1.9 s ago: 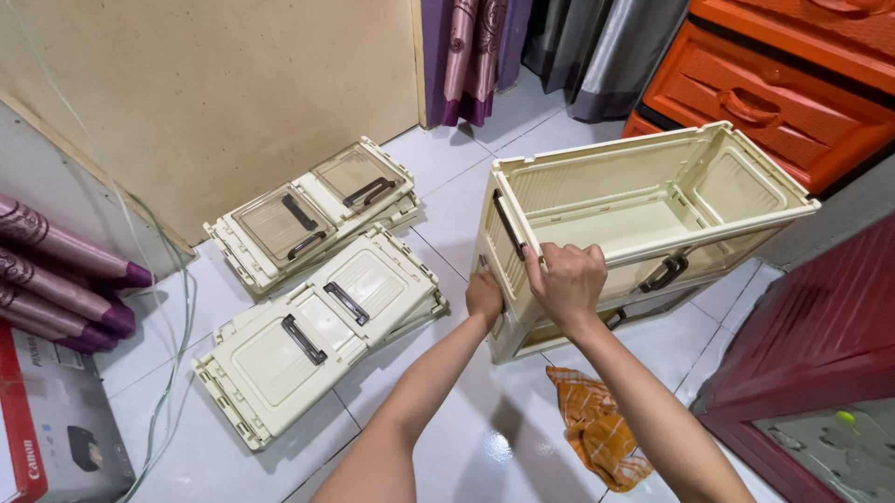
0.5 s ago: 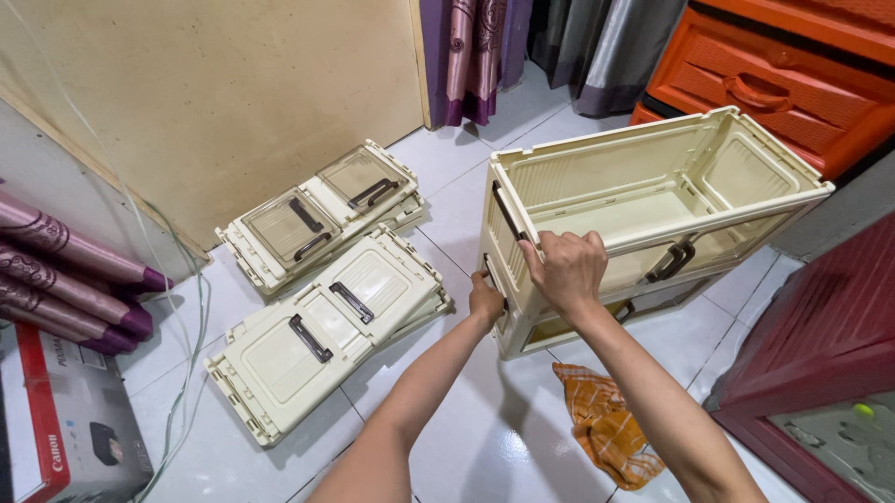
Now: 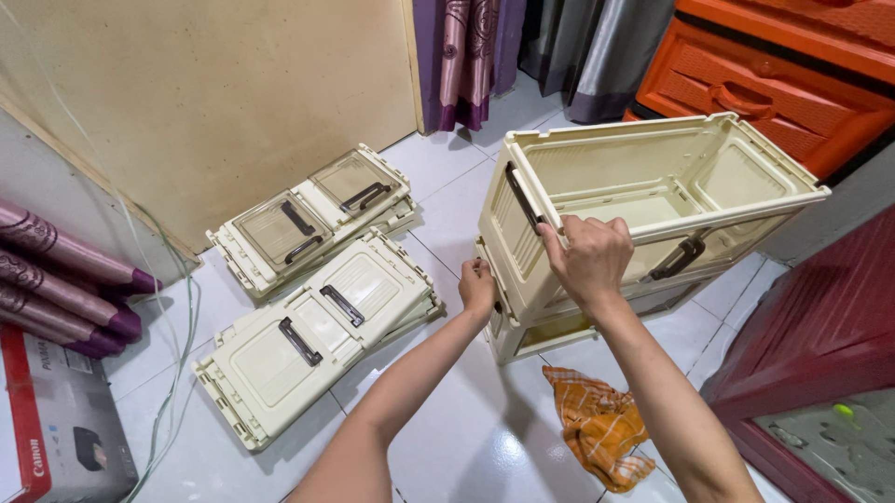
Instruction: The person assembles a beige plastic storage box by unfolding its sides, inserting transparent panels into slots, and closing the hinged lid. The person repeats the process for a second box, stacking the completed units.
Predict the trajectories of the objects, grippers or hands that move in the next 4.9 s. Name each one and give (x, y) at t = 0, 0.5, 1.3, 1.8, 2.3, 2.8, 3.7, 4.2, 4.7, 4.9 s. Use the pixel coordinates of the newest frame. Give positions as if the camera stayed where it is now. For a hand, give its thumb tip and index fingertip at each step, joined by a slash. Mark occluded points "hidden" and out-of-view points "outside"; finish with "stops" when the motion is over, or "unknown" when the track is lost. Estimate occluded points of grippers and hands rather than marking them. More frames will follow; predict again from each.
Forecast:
beige folding storage box: (640, 207) (625, 194) (620, 189) (614, 191) (618, 192) (621, 169) (604, 339) (591, 343) (590, 334) (587, 336)
transparent door panel with handle: (629, 271) (600, 256) (587, 239) (581, 250) (573, 238) (551, 204) (522, 408) (526, 401) (540, 380) (535, 382)
transparent door panel with handle: (734, 243) (739, 227) (720, 227) (711, 234) (711, 235) (701, 220) (695, 425) (674, 411) (662, 387) (655, 386)
beige rectangular door frame: (681, 257) (677, 240) (652, 236) (644, 244) (641, 239) (618, 217) (607, 418) (596, 406) (599, 384) (593, 384)
left hand: (485, 264)/(480, 264) (498, 246)/(517, 253) (489, 227)/(501, 241) (488, 235)/(508, 253) (480, 227)/(498, 240) (465, 216)/(486, 216) (411, 339)/(440, 374) (432, 345)/(455, 380) (455, 334)/(468, 347) (459, 335)/(476, 350)
right hand: (540, 226)/(559, 231) (609, 266)/(642, 243) (820, 196)/(805, 199) (811, 176)/(810, 175) (836, 169)/(823, 176) (852, 161)/(842, 152) (877, 392)/(864, 358) (809, 371)/(796, 348) (760, 352)/(754, 334) (744, 352)/(738, 334)

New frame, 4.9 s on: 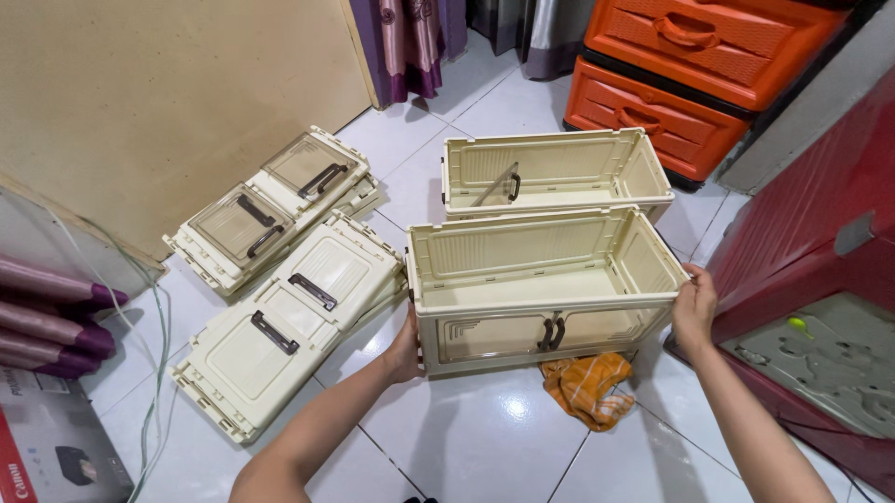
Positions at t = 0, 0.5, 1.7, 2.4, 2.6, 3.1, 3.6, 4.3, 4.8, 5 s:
beige folding storage box: (538, 286) (543, 278) stops
transparent door panel with handle: (492, 337) (489, 332) (497, 321) (498, 331) (490, 340) (476, 361) (481, 361) (489, 365) (495, 398) (485, 400)
left hand: (410, 300)/(435, 314) (417, 287)/(437, 300) (540, 304)/(525, 303) (541, 302)/(526, 296) (515, 286)/(503, 280) (440, 318)/(443, 308) (434, 317)/(442, 307) (458, 321)/(447, 305) (455, 313)/(451, 303) (454, 308)/(449, 300)
right hand: (690, 283)/(685, 266) (682, 283)/(683, 267) (541, 325)/(547, 327) (533, 345)/(552, 347) (528, 347)/(547, 331) (466, 350)/(443, 317) (481, 340)/(446, 314) (489, 351)/(480, 321) (496, 372)/(489, 345) (489, 383)/(479, 352)

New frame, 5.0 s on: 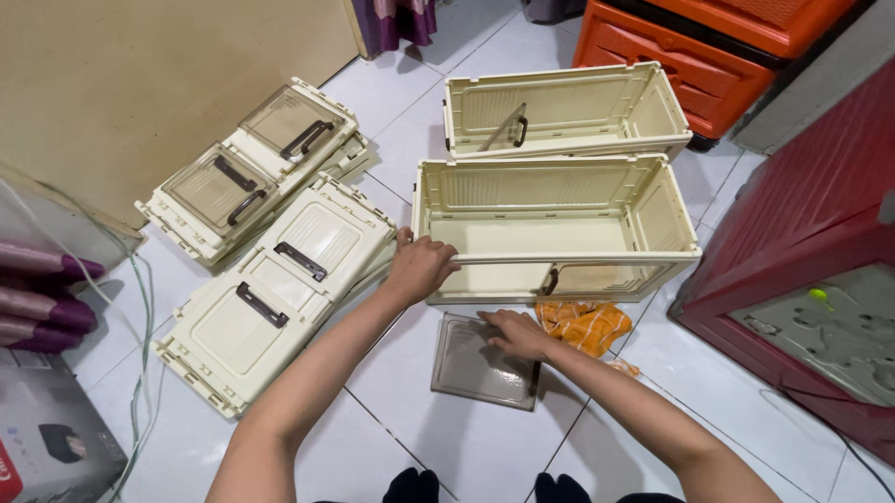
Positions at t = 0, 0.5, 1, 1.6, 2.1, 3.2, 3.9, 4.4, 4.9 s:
transparent door panel with handle: (601, 279) (599, 279) (606, 278) (632, 292) (630, 335) (657, 343) (657, 333) (598, 321) (526, 351)
left hand: (455, 268)/(449, 260) (486, 269)/(486, 248) (545, 254)/(547, 245) (618, 295)/(613, 289) (649, 282)/(655, 267) (672, 274)/(676, 255) (687, 315)/(678, 281) (564, 340)/(565, 313) (483, 324)/(485, 310)
right hand: (490, 343)/(480, 313) (543, 291)/(556, 290) (548, 287)/(562, 290) (617, 314)/(622, 312) (653, 289)/(677, 268) (668, 298)/(678, 281) (680, 302)/(709, 272) (656, 288)/(658, 277) (585, 366)/(574, 337)

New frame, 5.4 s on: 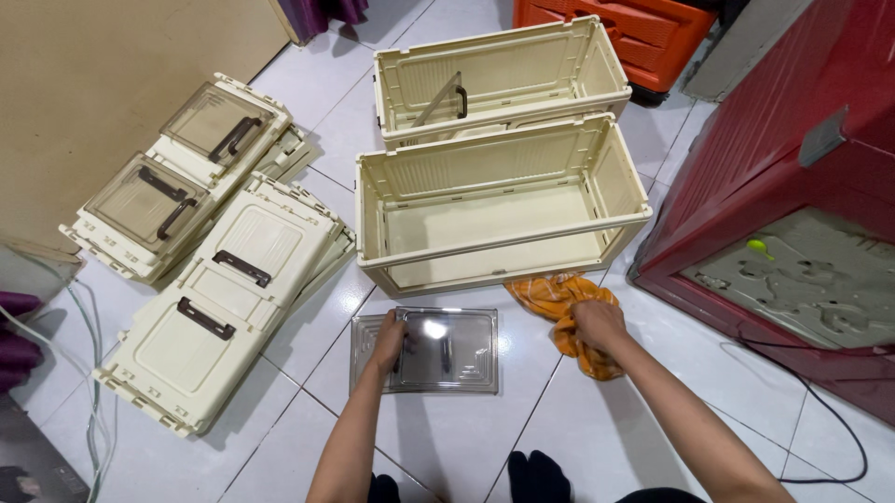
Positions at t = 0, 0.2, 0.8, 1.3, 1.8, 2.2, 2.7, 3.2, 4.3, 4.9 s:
transparent door panel with handle: (445, 349) (460, 357) (501, 363) (514, 375) stops
orange checked cloth: (576, 321) (572, 324) (572, 326) (573, 325) (613, 370) (614, 362) stops
left hand: (404, 326)/(406, 310) (420, 327)/(423, 309) (464, 341)/(449, 314) (477, 313)/(485, 282) (478, 303)/(485, 278) (498, 294)/(489, 272) (529, 280)/(515, 259) (521, 280)/(511, 275) (608, 244)/(609, 244) (610, 244)/(611, 245)
right hand: (581, 331)/(579, 321) (555, 329)/(558, 297) (544, 306)/(549, 285) (565, 285)/(566, 288) (607, 349)/(606, 337) (638, 248)/(653, 229) (631, 241)/(635, 223) (624, 239)/(628, 227) (621, 239)/(627, 224) (622, 236)/(636, 226)

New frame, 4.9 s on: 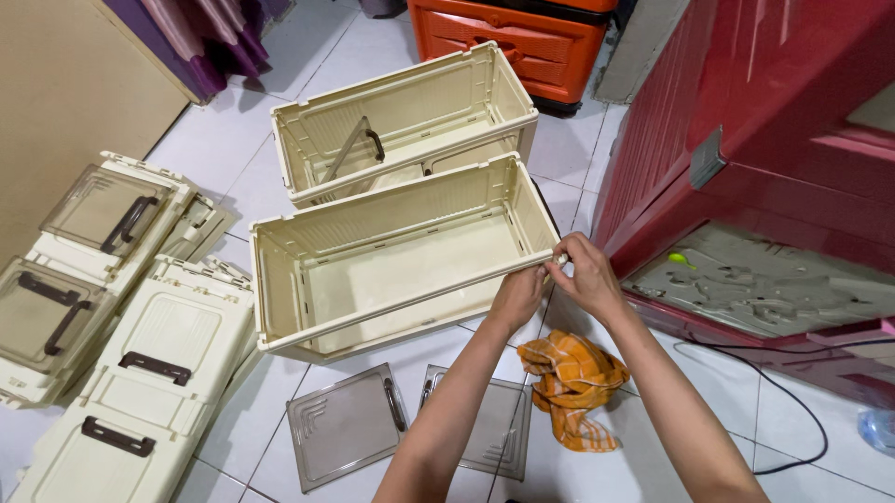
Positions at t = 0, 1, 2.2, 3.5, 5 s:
beige folding storage box: (403, 257) (400, 257) (416, 259) (422, 265) (425, 263)
left hand: (542, 269)/(545, 269) (528, 291)/(528, 293) (427, 372)/(423, 357) (286, 359)/(273, 339) (293, 344)/(278, 347)
right hand: (550, 263)/(560, 252) (538, 285)/(550, 265) (526, 292)/(564, 258) (313, 342)/(304, 340) (315, 339)/(313, 341)

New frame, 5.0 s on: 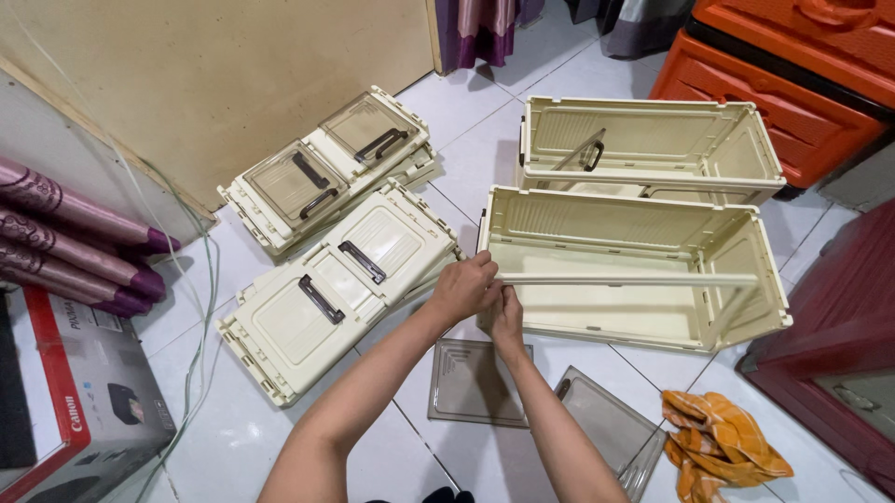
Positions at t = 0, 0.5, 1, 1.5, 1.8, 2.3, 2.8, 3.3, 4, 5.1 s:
beige rectangular door frame: (615, 307) (610, 299) (601, 287) (593, 286) (590, 288) (590, 288) (597, 285) (595, 283) (594, 283) (560, 378)
left hand: (498, 282)/(486, 279) (500, 277)/(487, 275) (501, 286)/(490, 282) (494, 286)/(482, 279) (492, 285)/(480, 279) (494, 293)/(486, 283) (521, 314)/(530, 295) (537, 319)/(535, 309) (538, 313)/(528, 306) (473, 421)/(471, 408)
right hand: (496, 290)/(489, 291) (491, 312)/(490, 307) (496, 310)/(493, 305) (501, 326)/(498, 311) (509, 324)/(499, 305) (588, 332)/(580, 317) (596, 320)/(588, 310) (677, 334)/(648, 307) (688, 336)/(681, 328) (650, 486)/(650, 468)

